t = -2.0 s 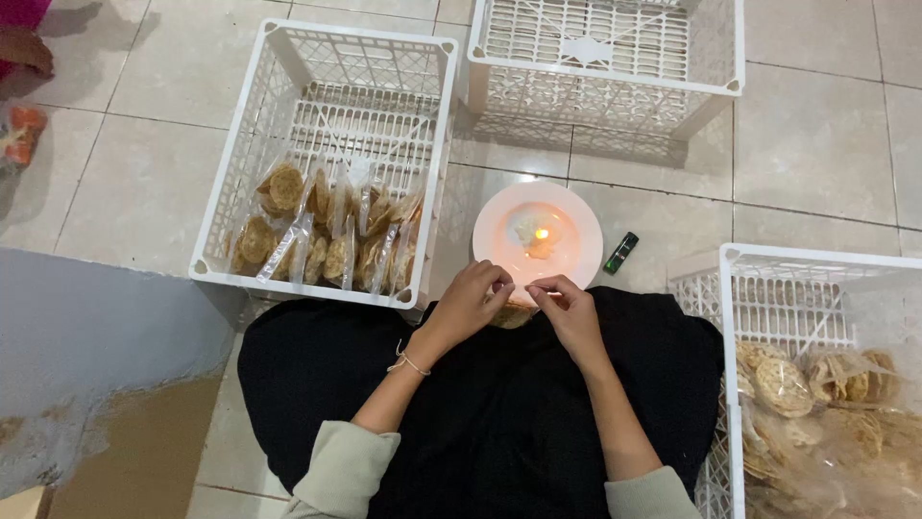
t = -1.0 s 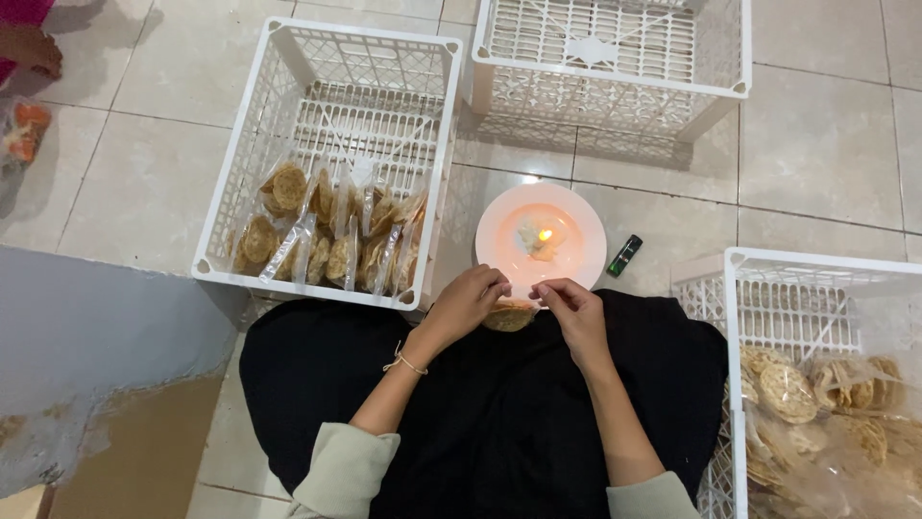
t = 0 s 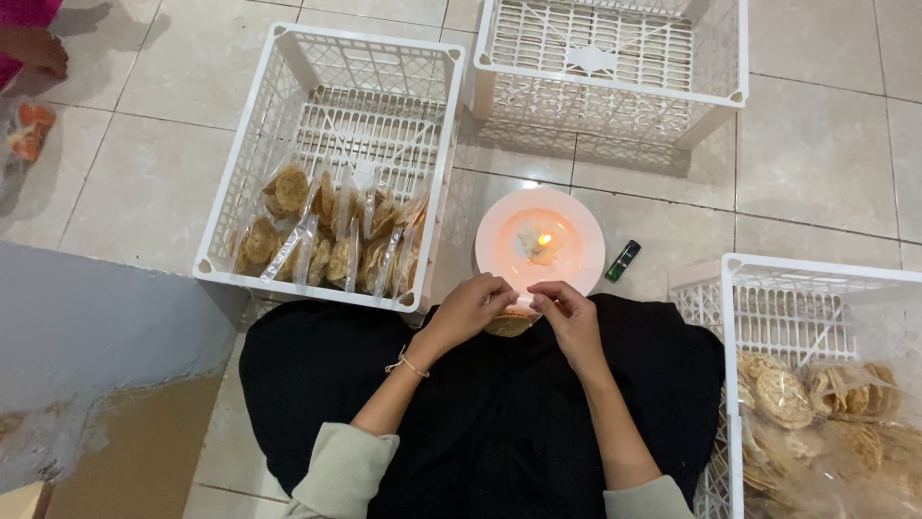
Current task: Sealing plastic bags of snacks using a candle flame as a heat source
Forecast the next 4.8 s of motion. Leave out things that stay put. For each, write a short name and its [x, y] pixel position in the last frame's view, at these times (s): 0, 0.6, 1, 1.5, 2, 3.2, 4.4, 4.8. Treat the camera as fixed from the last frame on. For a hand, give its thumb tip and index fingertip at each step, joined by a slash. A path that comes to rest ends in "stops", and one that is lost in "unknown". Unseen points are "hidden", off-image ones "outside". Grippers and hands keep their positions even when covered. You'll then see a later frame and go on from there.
right hand: [533, 296]/[530, 286] [518, 310]/[515, 295] [520, 306]/[516, 301] [522, 303]/[519, 297] [529, 302]/[526, 293] [525, 306]/[520, 294] [526, 303]/[528, 291] [532, 289]/[535, 284]

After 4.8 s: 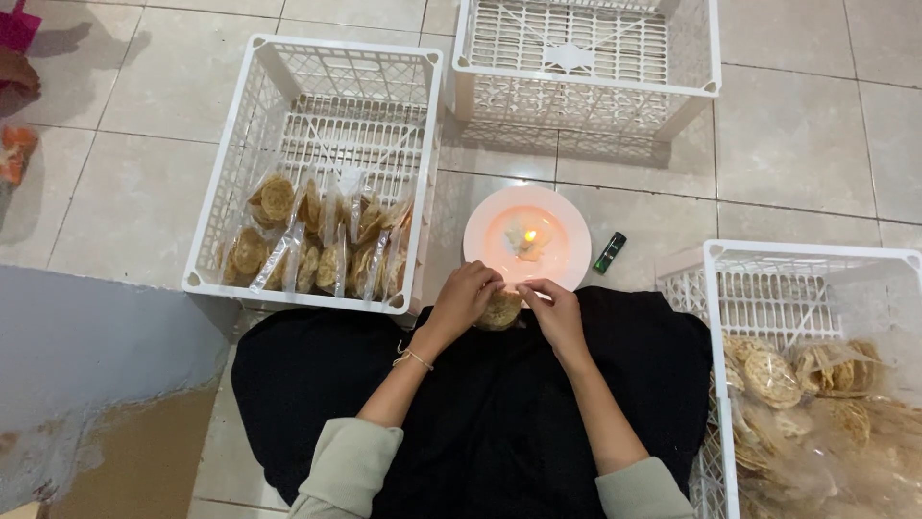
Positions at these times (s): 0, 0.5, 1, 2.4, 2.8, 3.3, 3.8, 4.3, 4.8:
clear plastic bag of round crackers: [500, 308] [502, 303] [502, 300] [497, 282] [497, 280] [499, 277] stops
left hand: [502, 285]/[502, 283] [489, 267]/[474, 259] [481, 264]/[480, 270] [479, 246]/[475, 254] [478, 243]/[477, 255] [480, 239]/[480, 247] [479, 240]/[482, 248] [483, 238]/[483, 245] [486, 236]/[486, 243]
right hand: [520, 286]/[523, 281] [526, 274]/[526, 271] [532, 271]/[528, 267] [524, 251]/[520, 252] stops

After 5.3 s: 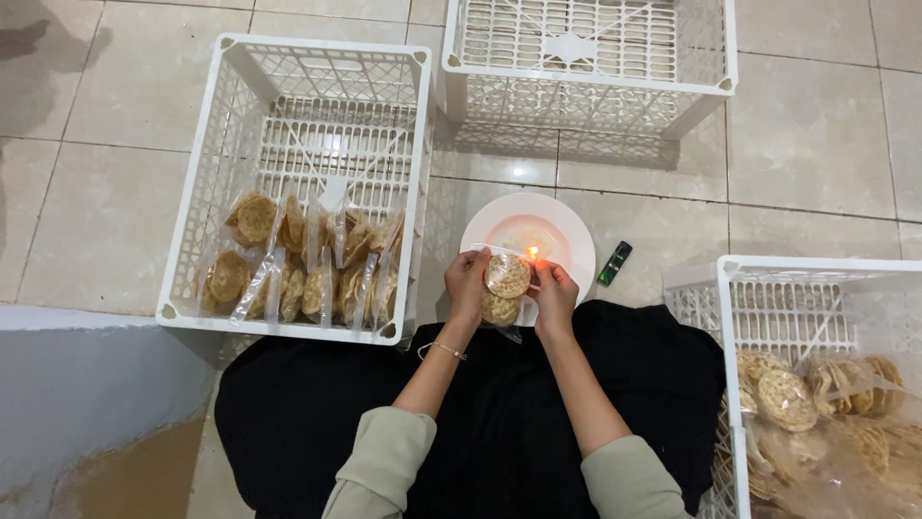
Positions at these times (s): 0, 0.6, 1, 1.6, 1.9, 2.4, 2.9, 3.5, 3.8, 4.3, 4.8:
clear plastic bag of round crackers: [504, 288] [509, 290] [510, 291] [502, 293] [499, 294] [495, 301] [499, 308] stops
left hand: [488, 249]/[487, 254] [493, 251]/[491, 257] [492, 252]/[490, 258] [484, 253]/[483, 261] [477, 255]/[478, 262] [470, 266]/[471, 275] [493, 267]/[490, 257] [506, 271]/[500, 271] [509, 273]/[503, 273] [512, 276]/[506, 277] [512, 280]/[507, 280]
right hand: [536, 262]/[529, 262] [540, 265]/[536, 268] [541, 264]/[537, 267] [536, 264]/[528, 264] [529, 263]/[523, 264] [522, 267]/[517, 268] [522, 271]/[515, 272] [522, 274]/[519, 271] [529, 274]/[531, 263] [526, 276]/[530, 273] [520, 281]/[522, 275]

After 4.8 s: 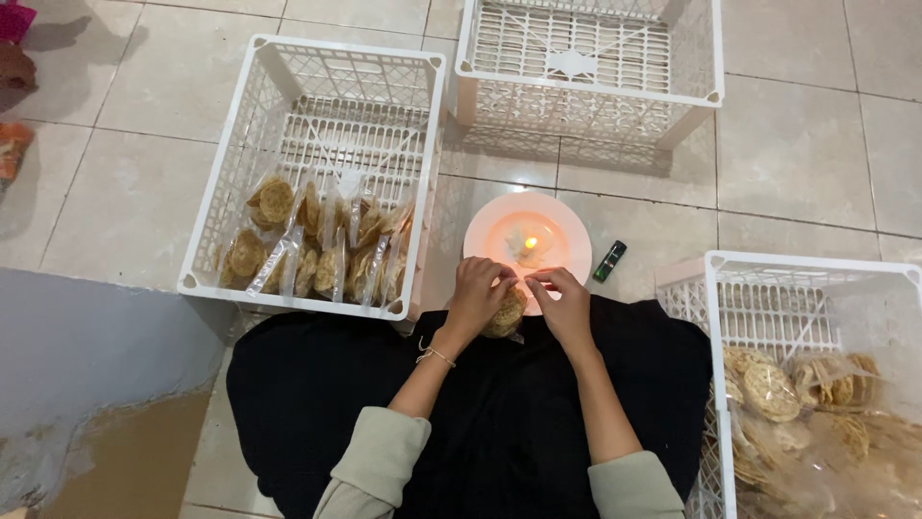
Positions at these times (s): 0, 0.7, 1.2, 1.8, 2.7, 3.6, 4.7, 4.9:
clear plastic bag of round crackers: [506, 310] [505, 315] [506, 312] [503, 308] [507, 293] [505, 284] stops
left hand: [517, 280]/[511, 280] [519, 287]/[515, 283] [518, 285]/[514, 281] [518, 277]/[512, 274] [496, 250]/[486, 255] [490, 243]/[487, 251] [495, 244]/[491, 245] [496, 244]/[491, 243]
right hand: [524, 281]/[527, 275] [523, 287]/[517, 271] [523, 286]/[522, 275] [529, 278]/[531, 275] [535, 264]/[530, 265] [532, 255]/[527, 257] stops

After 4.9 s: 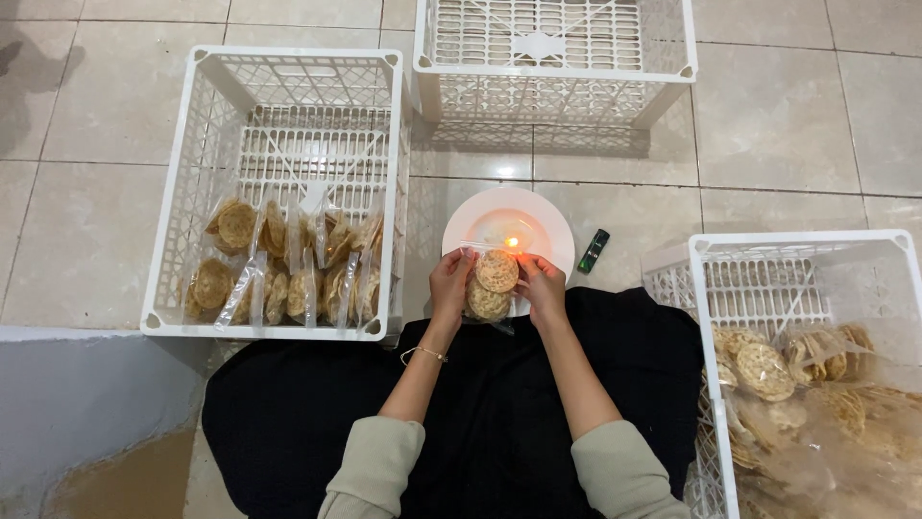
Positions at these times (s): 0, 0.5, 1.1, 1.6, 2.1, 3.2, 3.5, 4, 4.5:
clear plastic bag of round crackers: [493, 285] [496, 285] [498, 286] [495, 293] [489, 296] [482, 306] stops
left hand: [473, 249]/[469, 247] [474, 250]/[473, 248] [476, 251]/[476, 249] [479, 249]/[477, 252] [473, 254]/[474, 256] [479, 264]/[478, 270] [481, 267]/[480, 272] [479, 269]/[479, 272] [476, 262]/[475, 261]
right hand: [519, 254]/[514, 257] [522, 253]/[518, 256] [525, 256]/[523, 259] [523, 264]/[520, 267] [518, 269]/[517, 271] [500, 282]/[501, 263] [496, 284]/[498, 261] [498, 287]/[497, 265] [499, 278]/[504, 268]

